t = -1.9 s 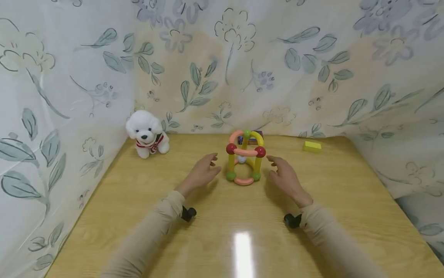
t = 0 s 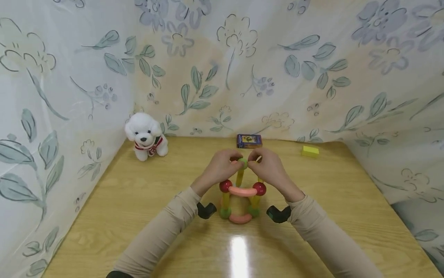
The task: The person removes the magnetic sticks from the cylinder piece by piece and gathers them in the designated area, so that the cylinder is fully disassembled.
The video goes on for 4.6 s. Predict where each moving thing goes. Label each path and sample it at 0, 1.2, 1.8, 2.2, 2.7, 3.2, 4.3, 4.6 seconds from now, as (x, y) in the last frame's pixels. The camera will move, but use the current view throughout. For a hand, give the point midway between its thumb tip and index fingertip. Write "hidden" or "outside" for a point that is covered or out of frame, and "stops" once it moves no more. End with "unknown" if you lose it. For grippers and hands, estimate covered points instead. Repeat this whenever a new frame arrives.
magnetic stick-and-ball cylinder frame: (241, 197) (239, 198) (241, 190) (244, 188) (243, 191) (241, 190) (241, 187) (244, 187)
yellow curved magnetic stick: hidden (261, 182) (264, 185) (257, 192) (253, 189) (255, 186) hidden hidden
pink curved magnetic stick: hidden (226, 167) (239, 155) (251, 155) stops
green magnetic ball: (242, 164) (240, 163) (255, 160) (265, 166) stops
yellow straight magnetic stick: (240, 178) (238, 176) (251, 172) (259, 178) (259, 176) (257, 176) (257, 179) (257, 179)
red magnetic ball: (225, 185) (223, 184) (227, 167) (235, 159) stops
yellow straight magnetic stick: (225, 201) (224, 200) (226, 183) hidden hidden hidden hidden hidden
pink curved magnetic stick: (242, 192) (240, 191) (238, 179) (233, 171) stops
left hand: (245, 161) (220, 195) (227, 191) (229, 178) (245, 186) (243, 187) (223, 183) (240, 202)
right hand: (251, 163) (267, 200) (258, 210) (253, 215) (251, 189) (256, 186) (276, 181) (263, 180)

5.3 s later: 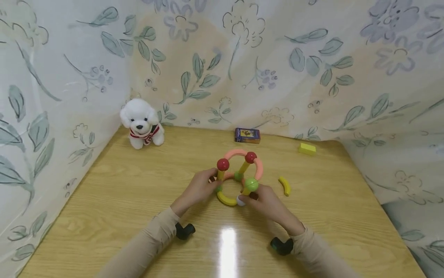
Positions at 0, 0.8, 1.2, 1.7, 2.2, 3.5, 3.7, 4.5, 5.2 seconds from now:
pink curved magnetic stick: (259, 168) (252, 174) (248, 173) hidden hidden (252, 164) stops
green magnetic ball: (252, 185) (236, 184) (230, 180) (232, 177) stops
yellow straight magnetic stick: (246, 193) (235, 193) (229, 193) stops
left hand: (224, 181) (241, 187) (236, 182) (239, 179) (240, 180) (231, 163) (227, 148) (228, 155) (228, 156)
right hand: (242, 197) (236, 200) (255, 183) (242, 182) (242, 179) (245, 181) (245, 181) (251, 176) (249, 162)

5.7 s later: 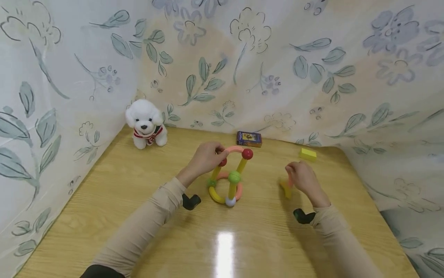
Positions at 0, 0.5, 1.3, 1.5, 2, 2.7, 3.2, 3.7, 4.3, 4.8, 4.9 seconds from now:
pink curved magnetic stick: (290, 180) (296, 191) stops
green magnetic ball: (234, 178) (234, 177) (236, 178) (240, 176) (239, 174) (241, 175) (239, 173) (240, 174) (255, 156) (254, 153) (253, 152)
red magnetic ball: (248, 154) (246, 154) (249, 154) (245, 151) (244, 151) (238, 148) stops
yellow straight magnetic stick: (241, 165) (241, 166) (243, 166) (240, 163) (239, 161) (236, 161) stops
pink curved magnetic stick: (234, 148) (233, 149) (235, 149) (232, 147) (231, 146) (226, 145) stops
left hand: (229, 155) (229, 155) (229, 156) (228, 155) (225, 152) (218, 153) (212, 144) (213, 176) (215, 179) stops
right hand: (286, 170) (292, 181) (232, 190) (234, 187) (234, 185) (236, 185) (235, 174) (235, 175) (252, 160) (258, 153) (259, 153)

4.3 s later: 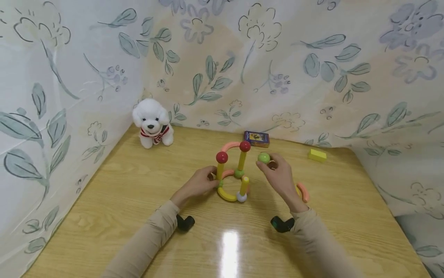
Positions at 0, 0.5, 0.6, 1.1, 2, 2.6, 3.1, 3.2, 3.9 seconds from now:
magnetic stick-and-ball cylinder frame: (233, 180) (233, 182) (233, 182) (235, 181) (236, 182) (235, 181) (243, 185) (244, 186) (249, 196)
green magnetic ball: (264, 158) (260, 154) (260, 153) (253, 153) stops
yellow straight magnetic stick: (244, 186) (243, 189) (243, 188) (247, 186) (253, 185) (329, 188) (336, 189) stops
red magnetic ball: (245, 146) (244, 148) (245, 148) (244, 146) (247, 148) (245, 147) (245, 148) (243, 148) (258, 157)
yellow straight magnetic stick: (241, 161) (241, 163) (241, 163) (241, 160) (244, 162) (241, 162) (244, 164) (243, 164) (257, 174)
pink curved magnetic stick: (230, 145) (231, 147) (230, 147) (231, 146) (233, 147) (232, 147) (233, 153) (231, 153) (243, 159)
left hand: (222, 180) (220, 181) (220, 182) (223, 182) (225, 183) (224, 183) (233, 191) (233, 192) (234, 168)
right hand: (260, 161) (265, 154) (267, 154) (254, 183) (253, 187) (334, 188) unknown

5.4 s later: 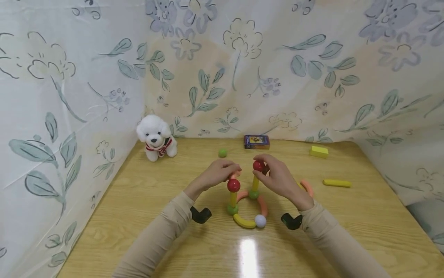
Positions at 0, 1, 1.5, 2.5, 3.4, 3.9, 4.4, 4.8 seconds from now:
red magnetic ball: (259, 166) (257, 167) (257, 165) (275, 156) stops
yellow straight magnetic stick: (255, 182) (254, 184) (254, 184) (254, 184) (254, 181) (309, 177) (319, 181) (329, 185)
left hand: (241, 169) (234, 168) (235, 169) (225, 172) (228, 174) (226, 175) (228, 174) (234, 176)
right hand: (255, 166) (254, 168) (254, 166) (279, 153) (251, 187) (310, 181) unknown

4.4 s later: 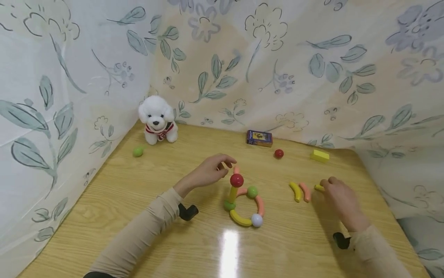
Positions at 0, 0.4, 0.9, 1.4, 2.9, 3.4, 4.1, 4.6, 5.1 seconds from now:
magnetic stick-and-ball cylinder frame: (245, 205) (244, 205) (255, 195) (258, 194) stops
green magnetic ball: (138, 152) (138, 152) (138, 152) (138, 152) (138, 152) (138, 152) (195, 166) (238, 154) (241, 148)
yellow straight magnetic stick: (323, 185) (332, 190) stops
pink curved magnetic stick: (237, 170) (238, 170) (243, 181) (243, 184) (197, 184) (196, 185) (196, 185) hidden hidden
left hand: (233, 167) (240, 171) (244, 185) (226, 177) (199, 185) (149, 183) (183, 164) (235, 155) (239, 169)

